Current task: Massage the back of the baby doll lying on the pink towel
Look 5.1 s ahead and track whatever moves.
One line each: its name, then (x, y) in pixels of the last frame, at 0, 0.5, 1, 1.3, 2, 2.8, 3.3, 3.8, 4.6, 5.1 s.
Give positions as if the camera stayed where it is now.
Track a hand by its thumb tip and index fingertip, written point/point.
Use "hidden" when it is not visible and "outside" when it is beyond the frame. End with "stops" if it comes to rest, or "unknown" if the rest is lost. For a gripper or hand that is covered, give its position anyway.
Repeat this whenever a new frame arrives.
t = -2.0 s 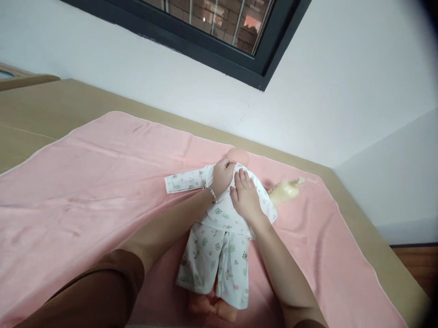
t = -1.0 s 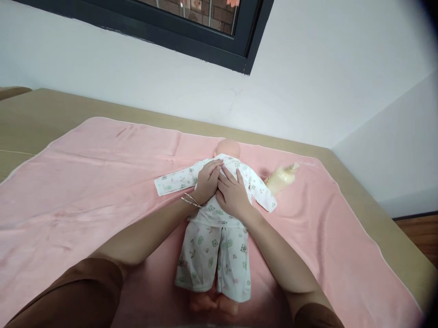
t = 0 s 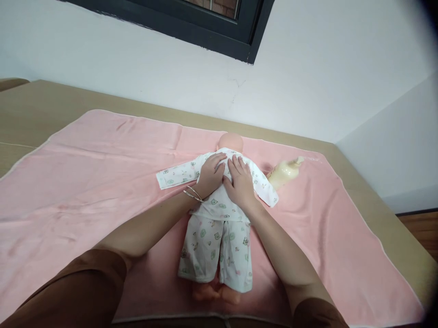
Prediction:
right hand: (225, 176)/(227, 160) (225, 177)/(227, 160) (225, 177)/(227, 161) (225, 178)/(227, 161) (226, 178)/(228, 162) (228, 178)/(231, 160) (229, 173)/(231, 158) (235, 168)/(237, 156) (233, 171)/(238, 157) (233, 171)/(238, 157)

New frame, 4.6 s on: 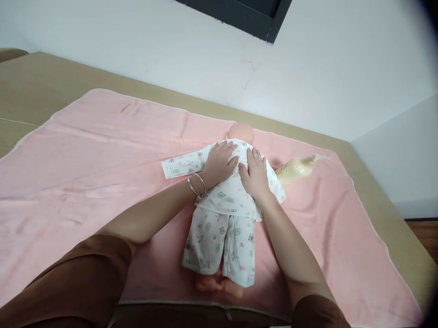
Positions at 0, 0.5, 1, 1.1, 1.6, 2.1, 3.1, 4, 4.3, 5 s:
left hand: (236, 157)/(238, 147) (236, 156)/(238, 146) (236, 156)/(238, 147) (236, 156)/(237, 148) (235, 157)/(237, 147) (235, 156)/(235, 157) (234, 156)/(237, 151) (232, 155)/(235, 150) (232, 155)/(235, 150) (236, 157)/(238, 145)

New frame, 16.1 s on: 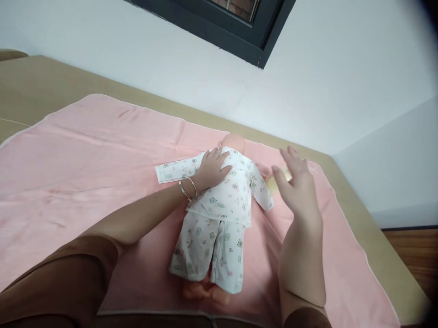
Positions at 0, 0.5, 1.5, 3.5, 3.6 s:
left hand: (230, 166)/(229, 153) (228, 165)/(228, 153) (286, 162)/(293, 169) (251, 216)/(294, 184) (253, 188)/(279, 171)
right hand: (274, 167)/(278, 149) (288, 175)/(294, 163) (307, 168)/(294, 177) unknown

